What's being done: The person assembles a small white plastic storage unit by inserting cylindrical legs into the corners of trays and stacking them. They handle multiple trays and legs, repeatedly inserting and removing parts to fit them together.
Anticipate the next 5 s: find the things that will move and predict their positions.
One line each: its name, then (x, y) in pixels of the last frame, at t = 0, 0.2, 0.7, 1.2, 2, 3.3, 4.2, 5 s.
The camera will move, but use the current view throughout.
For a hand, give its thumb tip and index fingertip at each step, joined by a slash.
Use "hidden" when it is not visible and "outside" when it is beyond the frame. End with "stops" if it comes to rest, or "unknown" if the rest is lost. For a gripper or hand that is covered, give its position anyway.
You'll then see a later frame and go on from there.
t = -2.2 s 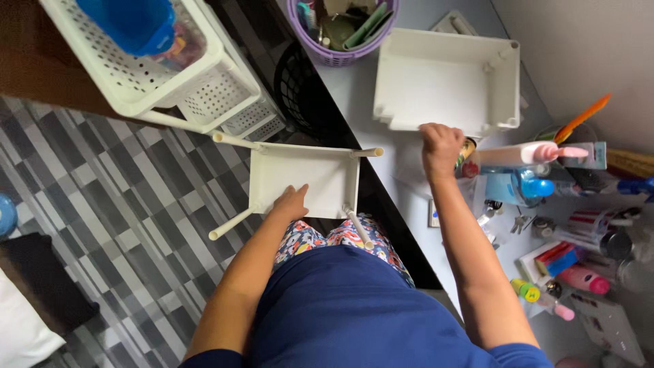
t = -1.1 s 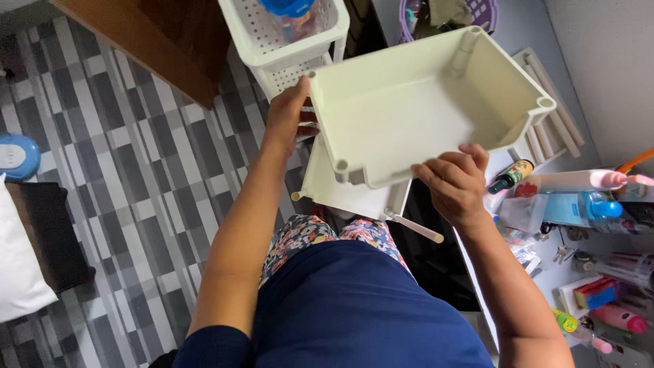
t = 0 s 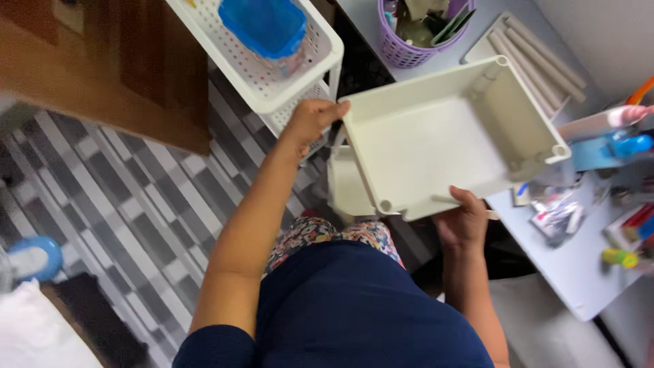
deep white plastic tray: (450, 138) (462, 146) (445, 164) (443, 165) (449, 166) (440, 164) (427, 167) (423, 169)
white rack base with legs: (356, 182) (350, 177) (335, 174) (338, 175) (338, 177) (333, 175) stops
left hand: (347, 105)/(346, 120) (357, 111)/(351, 129) (353, 109)/(353, 127) (358, 108)/(357, 124) (355, 108)/(351, 129) (358, 106)/(358, 126) (364, 108)/(356, 119) (363, 113)/(355, 124)
right hand: (456, 191)/(449, 171) (461, 201)/(460, 177) (440, 216)/(436, 194) (443, 211)/(432, 194) (450, 218)/(443, 196) (431, 218)/(421, 204) (424, 208)/(408, 206) (342, 223)/(350, 204)

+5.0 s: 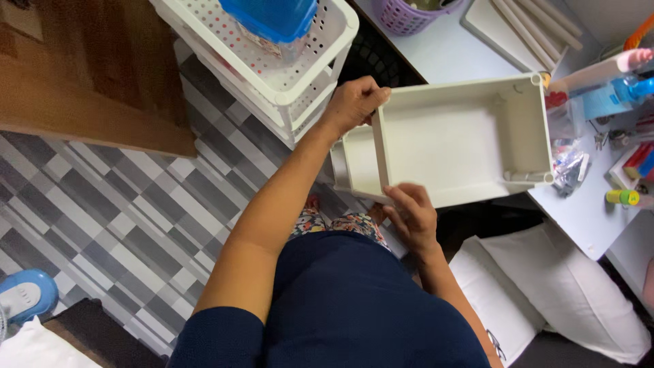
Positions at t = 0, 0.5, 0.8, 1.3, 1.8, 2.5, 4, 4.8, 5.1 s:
left hand: (390, 89)/(380, 101) (371, 109)/(380, 102) (374, 117)/(381, 100) (381, 110)/(388, 106) (382, 115)/(390, 104) (380, 114)/(383, 97) (381, 122)/(387, 103) (378, 143)/(372, 123) (392, 210)/(389, 198)
right hand: (381, 206)/(388, 186) (383, 204)/(394, 181) (380, 205)/(389, 185) (392, 194)/(400, 176) (397, 193)/(402, 173) (395, 187)/(400, 166) (401, 194)/(403, 176) (416, 185)/(409, 168) (420, 181)/(409, 174)

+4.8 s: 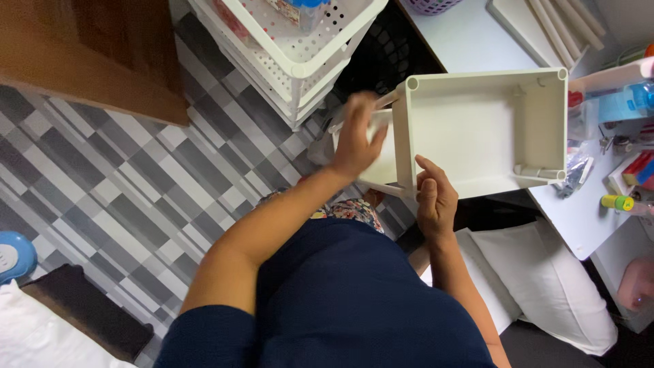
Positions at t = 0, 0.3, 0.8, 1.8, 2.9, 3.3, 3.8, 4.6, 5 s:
deep white plastic tray: (482, 133) (482, 132) (482, 129) (475, 151) (472, 151) (471, 153) (476, 137) (474, 121) (494, 119)
white rack base with legs: (378, 158) (371, 142) (373, 142) (367, 166) (365, 166) (365, 170) (375, 172) (463, 139) (492, 128)
left hand: (389, 132)/(385, 110) (399, 201)/(396, 189) (404, 198)/(398, 187) (391, 113)/(396, 95) (392, 115)/(399, 103) (388, 118)/(394, 104) (405, 105)/(390, 69) (582, 151)/(564, 106) (568, 150)/(554, 114)
right hand: (428, 179)/(420, 160) (432, 174)/(420, 165) (430, 173)/(419, 165) (397, 130)/(409, 85) (401, 136)/(406, 84) (396, 133)/(405, 86) (435, 132)/(461, 80) (509, 176)/(502, 162) (502, 179)/(498, 166)

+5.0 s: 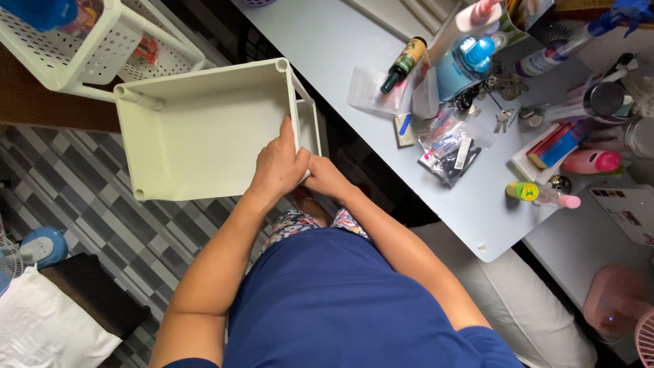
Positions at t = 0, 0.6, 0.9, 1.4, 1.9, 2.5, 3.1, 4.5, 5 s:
deep white plastic tray: (207, 131) (212, 134) (216, 138) (215, 148) (211, 148) (207, 148) (208, 144) (211, 136) (235, 111)
white rack base with legs: (307, 131) (310, 129) (314, 132) (316, 151) (311, 152) (308, 152) (309, 150) (321, 140) (334, 116)
left hand: (301, 148)/(284, 117) (307, 151)/(288, 121) (309, 163)/(294, 130) (292, 102)/(306, 91) (296, 100)/(300, 91) (291, 99)/(295, 91) (282, 97)/(295, 87) (296, 85)/(297, 84) (320, 168)/(312, 136)
right hand: (299, 179)/(295, 166) (292, 174)/(295, 169) (309, 183)/(299, 168) (295, 107)/(295, 95) (295, 106)/(297, 104) (292, 109)/(290, 108) (294, 107)/(291, 107) (322, 131)/(320, 117) (306, 176)/(304, 168)

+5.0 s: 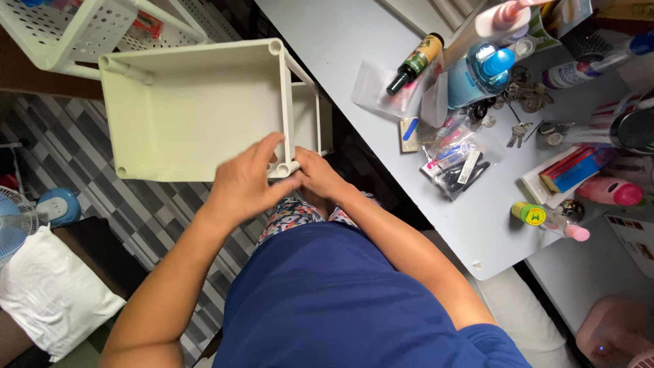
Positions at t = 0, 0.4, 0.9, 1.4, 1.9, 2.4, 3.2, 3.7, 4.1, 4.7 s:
deep white plastic tray: (196, 112) (195, 121) (182, 121) (188, 131) (172, 124) stops
white rack base with legs: (306, 118) (306, 122) (295, 119) (239, 128) hidden hidden outside stops
flat white plastic lid: (434, 12) (434, 12) (434, 12) (434, 12) (434, 12) (434, 12) outside (339, 18) stops
dark bottle with gold label: (415, 63) (415, 63) (415, 63) (415, 63) (415, 63) (415, 63) (415, 63) (367, 33) outside outside
white cylindrical leg: hidden hidden hidden outside outside outside (324, 6) outside stops
left hand: (289, 175)/(280, 140) (285, 184)/(288, 173) (289, 181)/(282, 175) (244, 199)/(234, 154) (254, 177)/(235, 169) (223, 120)/(212, 107) (301, 104)/(290, 79) (330, 88)/(321, 59) (348, 93)/(341, 61) (301, 64)/(296, 42)
right hand: (289, 172)/(287, 164) (280, 181)/(278, 171) (284, 176)/(278, 152) (298, 166)/(281, 148) (253, 89)/(258, 52) (367, 26)/outside (366, 65)/(353, 54) (373, 87)/(366, 78) outside (393, 1)/outside

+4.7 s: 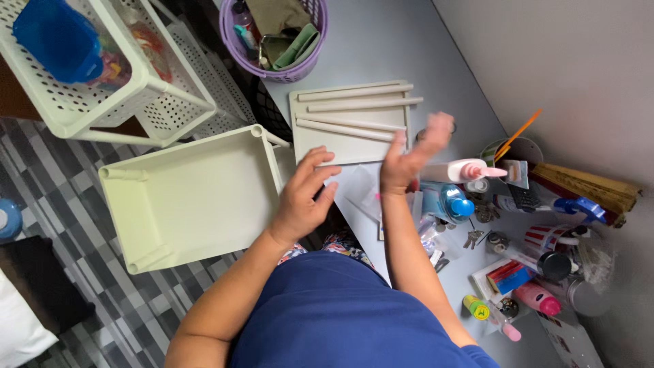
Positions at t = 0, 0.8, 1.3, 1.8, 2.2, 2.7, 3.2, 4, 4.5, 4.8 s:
deep white plastic tray: (194, 199) (194, 199) (220, 202) (214, 212) (213, 208) (215, 203) (215, 198) (192, 204) (208, 192) (214, 187)
white cylindrical leg: (350, 122) (344, 67) (297, 96) (249, 112) (240, 90) (197, 83) stops
white cylindrical leg: (345, 131) (343, 85) (308, 99) (258, 97) (257, 109) (161, 159) (87, 158) (71, 166) (54, 176) (54, 176)
left hand: (335, 185)/(336, 171) (213, 191)/(204, 176) (150, 209)/(112, 175) (148, 238)/(117, 192) (150, 236)/(116, 193) (162, 229)/(125, 193) (164, 226)/(132, 188) (153, 229)/(122, 191) (160, 217)/(129, 193) (161, 223)/(132, 189)
right hand: (396, 135)/(424, 121) (321, 108)/(322, 104) (276, 106)/(279, 106) (235, 126)/(245, 116) (236, 134)/(232, 116) (127, 188)/(136, 171) (27, 172)/(67, 175) (6, 199)/(52, 189) (83, 214)/(66, 186) (280, 125)/(277, 120)

